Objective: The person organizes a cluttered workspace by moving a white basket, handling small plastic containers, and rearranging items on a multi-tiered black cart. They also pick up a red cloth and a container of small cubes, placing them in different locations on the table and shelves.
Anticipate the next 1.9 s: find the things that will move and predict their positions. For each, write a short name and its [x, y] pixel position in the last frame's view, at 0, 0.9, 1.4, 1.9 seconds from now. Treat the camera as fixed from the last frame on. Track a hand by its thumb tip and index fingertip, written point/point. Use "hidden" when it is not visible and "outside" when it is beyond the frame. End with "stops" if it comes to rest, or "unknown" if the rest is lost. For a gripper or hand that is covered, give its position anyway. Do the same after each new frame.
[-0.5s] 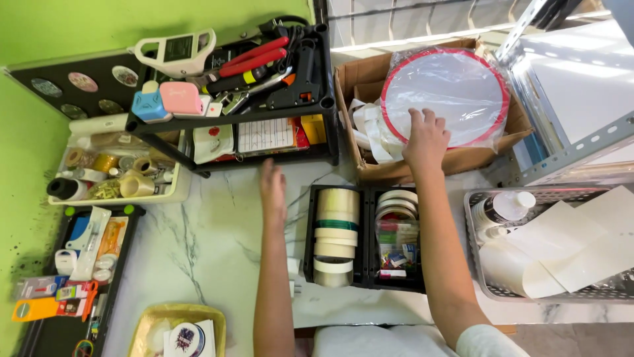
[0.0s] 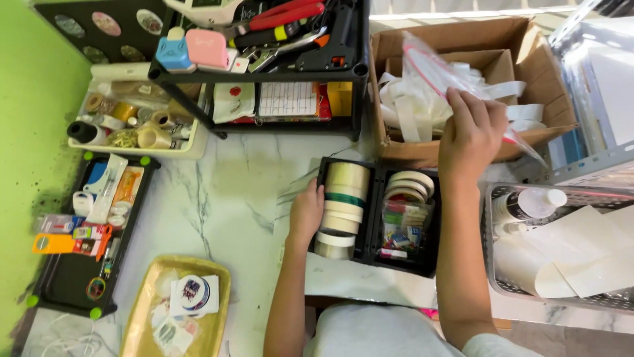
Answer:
round red-rimmed hoop in plastic wrap: [464, 94] [275, 199] [218, 219] [207, 226]
black tray of tape rolls: [376, 216] [275, 202] [295, 214] [295, 214]
left hand: [323, 187]/[318, 180] [204, 174]/[207, 173] [200, 264]/[175, 255] [314, 239]/[306, 219]
right hand: [456, 116]/[450, 96] [279, 250]/[259, 239] [241, 276]/[216, 271] [366, 235]/[361, 210]

